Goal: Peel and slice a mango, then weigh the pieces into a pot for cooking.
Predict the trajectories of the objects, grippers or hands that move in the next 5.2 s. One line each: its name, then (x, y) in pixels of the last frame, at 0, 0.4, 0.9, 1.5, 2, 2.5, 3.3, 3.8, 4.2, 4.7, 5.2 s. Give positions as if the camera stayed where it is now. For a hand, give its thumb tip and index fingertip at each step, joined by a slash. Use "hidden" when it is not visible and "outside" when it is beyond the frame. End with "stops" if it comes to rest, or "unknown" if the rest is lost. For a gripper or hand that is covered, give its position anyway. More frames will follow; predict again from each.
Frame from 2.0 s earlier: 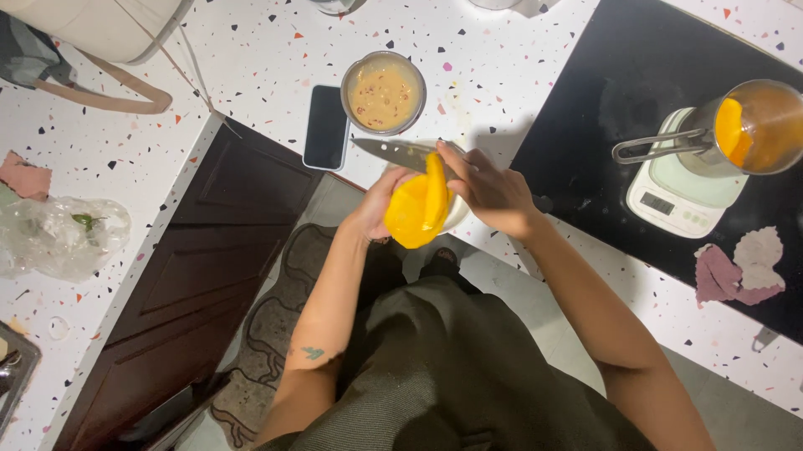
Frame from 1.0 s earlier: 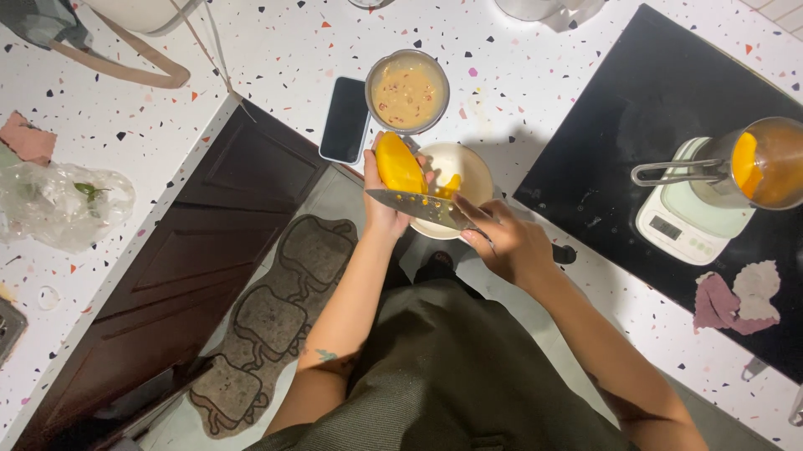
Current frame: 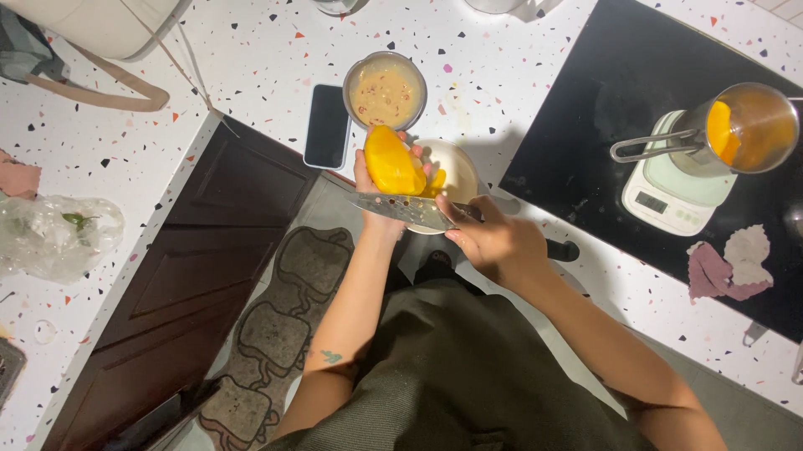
peeled mango: (391, 162) (392, 166) (390, 167) (395, 164) (411, 163) (414, 170) (637, 136) (747, 131) (731, 126) (480, 130) (366, 193)
chef's knife with holes in the blade: (419, 210) (423, 214) (430, 216) (431, 213) (432, 198) (423, 189) (652, 139) (765, 121) (772, 102) outside (498, 132)
mango slice: hidden hidden hidden hidden (403, 187) (405, 187) (649, 119) (762, 115) (752, 123) (720, 119) (720, 119)
left hand: (363, 149)/(382, 127) (365, 153)/(386, 133) (356, 152)/(378, 129) (361, 149)/(379, 126) (382, 152)/(407, 131) (380, 162)/(400, 136) (634, 100)/(662, 91) (746, 93)/(767, 92) (727, 85)/(739, 88) (444, 102)/(458, 89) (323, 172)/(353, 162)
right hand: (453, 228)/(441, 203) (462, 231)/(447, 201) (468, 235)/(455, 205) (467, 234)/(457, 203) (464, 222)/(459, 195) (451, 212)/(441, 182) (652, 184)/(668, 154) (763, 157)/(759, 150) (761, 153)/(786, 131) outside (522, 193)/(505, 140)

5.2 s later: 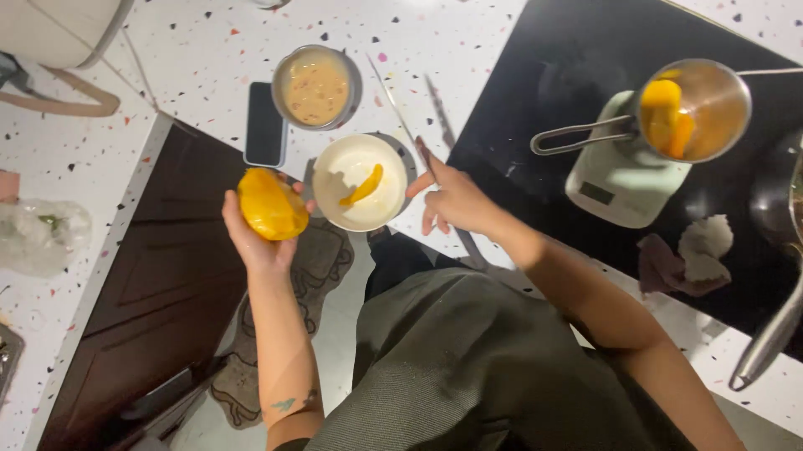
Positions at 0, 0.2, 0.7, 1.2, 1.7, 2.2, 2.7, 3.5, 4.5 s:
peeled mango: (271, 204) (292, 192) (212, 200) (244, 205) (320, 194) (375, 190) (359, 181) stops
chef's knife with holes in the blade: (412, 135) (369, 149) (357, 170) (361, 213) (439, 103) (790, 72) outside outside outside
thin mango strip: (365, 187) (365, 187) (369, 213) (386, 228) (424, 147) (693, 122) (693, 122) hidden hidden
mango piece with skin: hidden hidden hidden hidden hidden hidden hidden (735, 121) (744, 106)
left hand: (227, 185)/(270, 171) (251, 174)/(289, 161) (168, 182)/(213, 168) (205, 184)/(247, 174) (306, 174)/(322, 169) (364, 169)/(370, 175) (310, 200)/(292, 189) (631, 112)/(647, 106) (718, 92)/(731, 87)
right hand: (436, 199)/(423, 143) (379, 195)/(371, 171) (370, 193)/(383, 198) (401, 231)/(403, 228) (429, 162)/(430, 143) (756, 93)/(743, 108) outside outside (776, 247)/(765, 230)

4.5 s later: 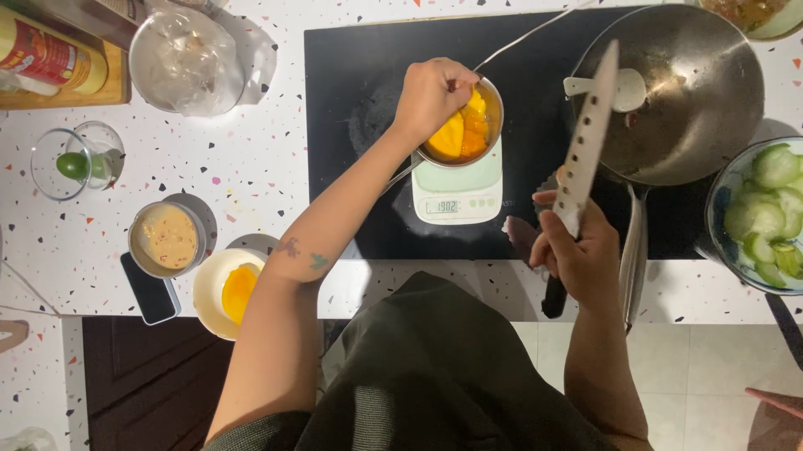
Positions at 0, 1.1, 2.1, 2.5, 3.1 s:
chef's knife with holes in the blade: (580, 169) (438, 96) (468, 74) (454, 73) (462, 68)
left hand: (463, 90)/(470, 81) (436, 116)/(427, 89) (449, 122)/(438, 96) (443, 117)/(431, 90) (436, 123)/(423, 97)
right hand: (544, 215)/(541, 197) (455, 151)/(474, 102) (484, 118)/(478, 89) (473, 124)/(475, 80) (478, 106)/(463, 103)

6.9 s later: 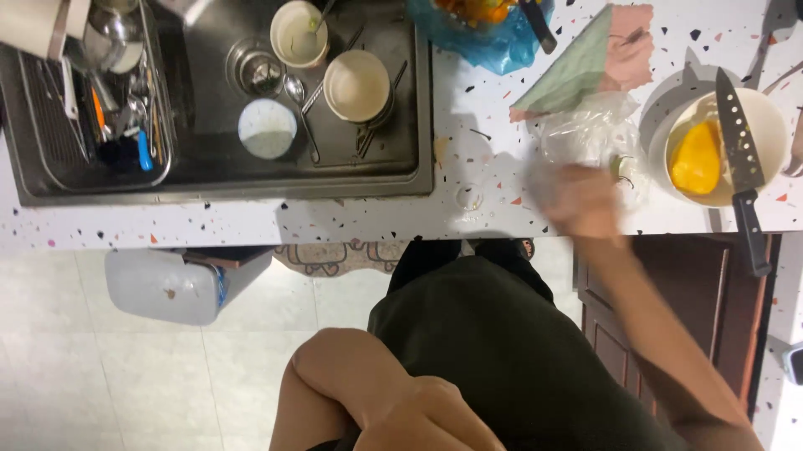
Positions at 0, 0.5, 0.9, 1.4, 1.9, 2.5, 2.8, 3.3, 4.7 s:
mango piece with skin: hidden hidden hidden (476, 73) outside hidden hidden hidden hidden
clear plastic bag with green scraps: (592, 148) (592, 148) (576, 146) outside outside outside outside outside outside
blue plastic bag of peels: (477, 28) (477, 28) (477, 28) (477, 28) (477, 28) (477, 28) outside outside (455, 9)
long thin black-handled knife: (534, 20) (534, 20) (534, 20) (528, 18) (522, 15) outside outside outside (606, 46)
right hand: (553, 198)/(561, 186) (537, 220)/(538, 192) (565, 201)/(586, 172) outside (525, 23)/outside outside outside outside (545, 19)/outside

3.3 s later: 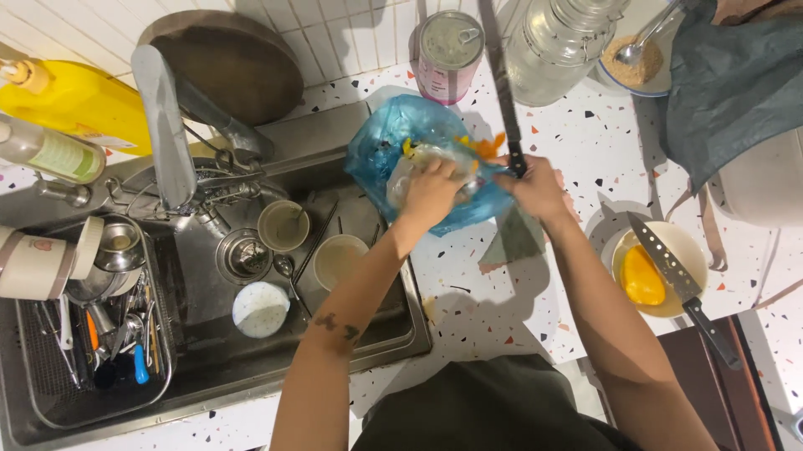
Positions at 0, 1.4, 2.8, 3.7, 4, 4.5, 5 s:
clear plastic bag with green scraps: (429, 178) (399, 178) (444, 208) hidden hidden hidden hidden
blue plastic bag of peels: (424, 163) (415, 185) (394, 178) stops
long thin black-handled knife: (507, 113) (541, 202) stops
brown pull-out drawer with wire basket: hidden hidden (735, 405) (747, 411) (746, 428) (656, 422) (654, 415)
small plastic bag of white granules: hidden hidden hidden hidden hidden (675, 376) (646, 360)
left hand: (462, 194)/(465, 172) (420, 171)/(411, 182) (516, 357)/(516, 339) (656, 448)/(666, 433) (626, 450)/(630, 435) outside/(671, 443) outside
right hand: (492, 181)/(495, 173) (487, 185)/(482, 137) (641, 405)/(643, 392) (701, 416)/(723, 414) (692, 432)/(719, 429) (636, 427)/(633, 417) (611, 377)/(608, 372)

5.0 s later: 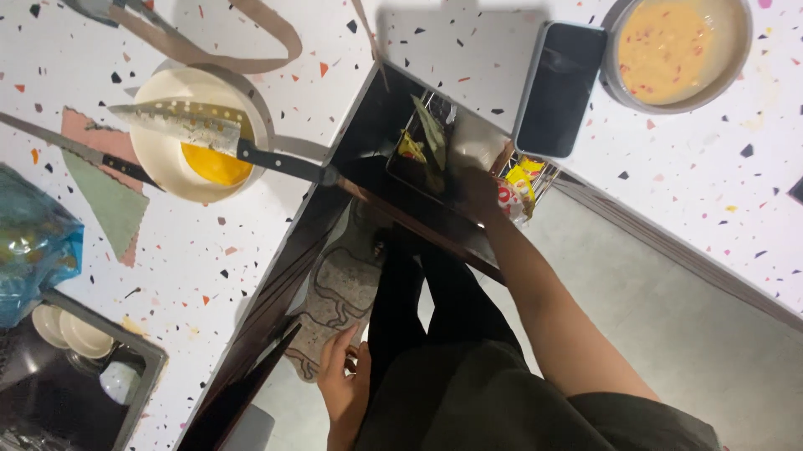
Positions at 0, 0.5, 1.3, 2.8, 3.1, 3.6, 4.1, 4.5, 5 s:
small plastic bag of white granules: (474, 144) (507, 254) outside outside outside outside outside outside outside
left hand: (366, 351)/(357, 329) (390, 368)/(394, 351) outside (741, 260)/(742, 246) (727, 261)/(744, 248) (753, 268)/(769, 256) (718, 323)/(718, 314) outside (771, 210)/(763, 208)
right hand: (467, 183)/(467, 177) (518, 249)/(515, 242) outside outside outside (744, 144)/(798, 94) outside outside outside

